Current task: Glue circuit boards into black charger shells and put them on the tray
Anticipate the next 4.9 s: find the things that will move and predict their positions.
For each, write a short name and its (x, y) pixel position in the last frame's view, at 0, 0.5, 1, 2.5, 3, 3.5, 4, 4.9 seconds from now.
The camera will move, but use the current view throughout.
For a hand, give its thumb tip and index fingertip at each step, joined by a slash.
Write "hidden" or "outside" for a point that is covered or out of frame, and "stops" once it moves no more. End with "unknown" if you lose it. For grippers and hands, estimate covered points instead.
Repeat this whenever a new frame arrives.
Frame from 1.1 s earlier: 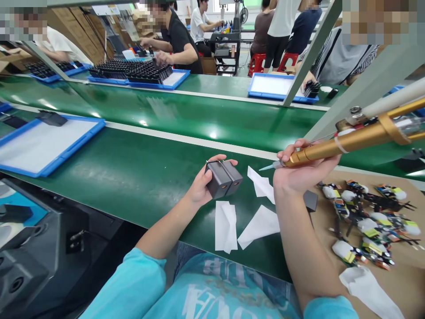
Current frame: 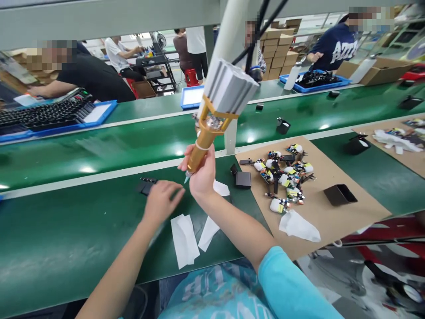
gold glue dispenser gun: (209, 129) (194, 136) (203, 131) (214, 130) (212, 130) (202, 134) (200, 139) (216, 127)
black charger shell with circuit board: (242, 180) (246, 179) (174, 182) (171, 194) (171, 194) (177, 195) (176, 196) (174, 189)
left hand: (183, 195)/(183, 191) (258, 185)/(247, 168) (184, 187)/(182, 170) (180, 196)/(172, 187) (180, 195)/(173, 187) (186, 197)/(180, 186) (187, 199)/(180, 187) (182, 189)/(183, 180)
right hand: (212, 145)/(198, 148) (203, 152)/(189, 156) (204, 151)/(187, 157) (208, 154)/(187, 148) (207, 156)/(186, 148) (189, 164)/(179, 154) (186, 170)/(175, 161) (212, 149)/(193, 141)

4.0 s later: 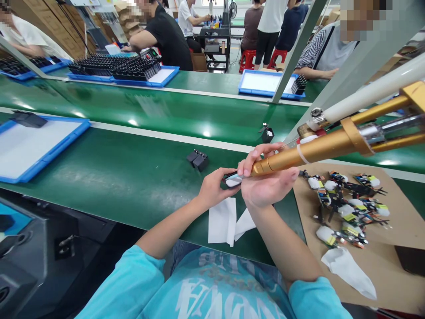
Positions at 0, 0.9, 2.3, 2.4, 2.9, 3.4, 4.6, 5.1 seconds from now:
gold glue dispenser gun: (349, 138) (342, 127) (335, 128) (334, 128) (335, 127) (334, 127) (341, 128) (341, 126)
pair of black chargers: (197, 160) (197, 160) (197, 160) (197, 160) (197, 160) (199, 155) (207, 198) (208, 128)
black charger shell with circuit board: (231, 180) (226, 171) (227, 179) (226, 179) (215, 169) (206, 161) (227, 196) (214, 132)
left hand: (240, 187)/(235, 172) (230, 173)/(232, 165) (227, 181)/(227, 173) (225, 180)/(226, 173) (218, 170)/(220, 162) (209, 165)/(201, 148) (190, 174)/(221, 165) (216, 128)/(206, 124)
right hand: (300, 166)/(273, 150) (313, 150)/(292, 133) (316, 149)/(297, 133) (316, 149)/(297, 133) (314, 148)/(297, 133) (314, 149)/(298, 134) (317, 147)/(298, 132) (318, 148)/(298, 131)

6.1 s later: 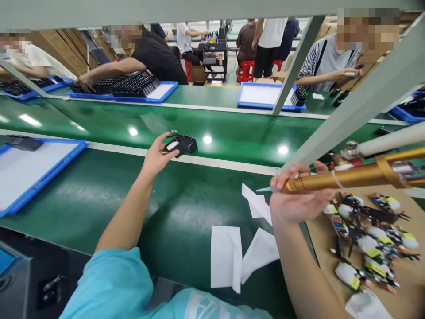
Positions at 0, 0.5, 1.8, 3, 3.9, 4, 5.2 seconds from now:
gold glue dispenser gun: (380, 173) (365, 172) (372, 183) (368, 178) (360, 168) (361, 169) (376, 172)
black charger shell with circuit board: (173, 147) (234, 219) (233, 213) (231, 207) (235, 204) (232, 205) (224, 210)
left hand: (179, 152)/(170, 135) (232, 215)/(233, 198) (233, 209)/(232, 193) (232, 211)/(232, 198) (232, 203)/(239, 189) (233, 204)/(238, 192) (221, 194)/(233, 191)
right hand: (333, 188)/(316, 165) (312, 184)/(309, 177) (313, 200)/(295, 179) (337, 202)/(303, 175) (338, 191)/(309, 170) (338, 191)/(309, 169) (347, 194)/(309, 169)

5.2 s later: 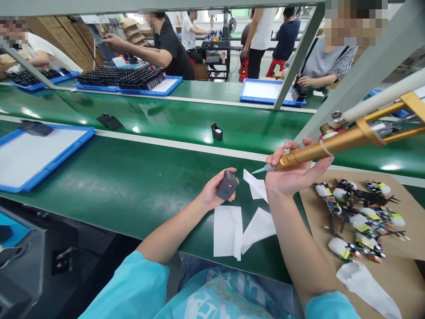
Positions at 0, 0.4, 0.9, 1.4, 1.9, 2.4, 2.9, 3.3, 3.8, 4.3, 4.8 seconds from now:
gold glue dispenser gun: (360, 136) (366, 134) (361, 133) (354, 138) (354, 133) (348, 131) (364, 132) (358, 137) (366, 140) (365, 140) (368, 144)
black charger shell with circuit board: (227, 185) (228, 186) (205, 164) (201, 167) stops
black charger shell with circuit board: (217, 133) (217, 133) (217, 133) (191, 128) (246, 186) (246, 191) (242, 189) (236, 183) (230, 181) (229, 181) (239, 185)
left hand: (224, 171)/(235, 171) (223, 171)/(235, 171) (209, 165)/(203, 151) (200, 131)/(186, 120) (242, 198)/(242, 171) (245, 202)/(243, 179) (240, 199)/(242, 183) (238, 191)/(234, 178) (236, 189)/(233, 174) (237, 188)/(233, 174) (244, 195)/(242, 179)
right hand: (336, 158)/(304, 141) (335, 155)/(304, 141) (338, 156)/(304, 142) (335, 156)/(309, 139) (336, 153)/(315, 140) (332, 153)/(311, 142) (334, 156)/(307, 140) (318, 161)/(297, 143) (309, 160)/(289, 148) (315, 162)/(291, 145) (315, 168)/(288, 151)

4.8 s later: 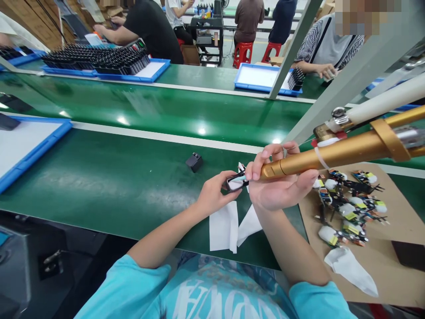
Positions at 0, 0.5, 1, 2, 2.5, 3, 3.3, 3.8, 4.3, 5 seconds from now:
gold glue dispenser gun: (380, 143) (382, 143) (370, 130) (359, 130) (360, 130) (359, 129) (358, 130) (358, 129) (365, 130) (364, 130)
black charger shell with circuit board: (194, 162) (194, 162) (194, 162) (194, 162) (194, 162) (194, 162) (199, 162) (203, 170) (201, 178) (199, 177)
black charger shell with circuit board: (234, 183) (235, 182) (223, 180) (231, 180) (220, 174) (209, 169) (203, 166) (217, 174) (212, 178) (212, 176)
left hand: (239, 191)/(237, 175) (240, 191)/(237, 175) (228, 186)/(227, 170) (231, 182)/(235, 173) (232, 184)/(237, 176) (218, 170)/(220, 160) (208, 165)/(200, 145) (194, 156)/(213, 149) (188, 162)/(212, 150) (192, 162)/(213, 149)
right hand: (317, 167)/(288, 148) (322, 171)/(287, 148) (334, 160)/(300, 136) (327, 153)/(303, 134) (328, 154)/(304, 134) (332, 153)/(304, 134) (330, 153)/(304, 134) (328, 153)/(307, 133) (328, 152)/(306, 133) (283, 139)/(304, 133)

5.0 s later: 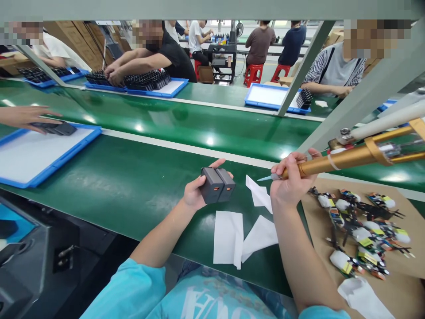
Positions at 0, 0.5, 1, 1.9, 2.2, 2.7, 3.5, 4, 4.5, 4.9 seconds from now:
gold glue dispenser gun: hidden outside outside outside outside (311, 195) stops
black charger shell with circuit board: (211, 185) (196, 131) (179, 130) (149, 129) stops
black charger shell with circuit board: (225, 185) (200, 136) (185, 134) (155, 130) stops
small crumpled white tissue: (259, 194) (259, 194) (259, 194) (259, 194) (259, 194) (244, 183) (177, 163) (158, 191) (168, 223) (165, 243)
left hand: (205, 172)/(224, 161) (205, 134)/(194, 124) (205, 133)/(195, 120) (230, 161)/(229, 153) (217, 158)/(218, 154) (161, 170)/(166, 170) (88, 227)/(97, 220) (101, 223)/(109, 216) (155, 205)/(160, 199) (156, 206)/(162, 201)
right hand: (291, 156)/(311, 152) (290, 157)/(310, 151) (291, 157)/(309, 151) (310, 163)/(331, 158) (313, 180)/(357, 172) (252, 191)/(246, 184) (172, 175)/(174, 171) (173, 192)/(164, 194) (181, 224)/(175, 222) (172, 247)/(175, 246)

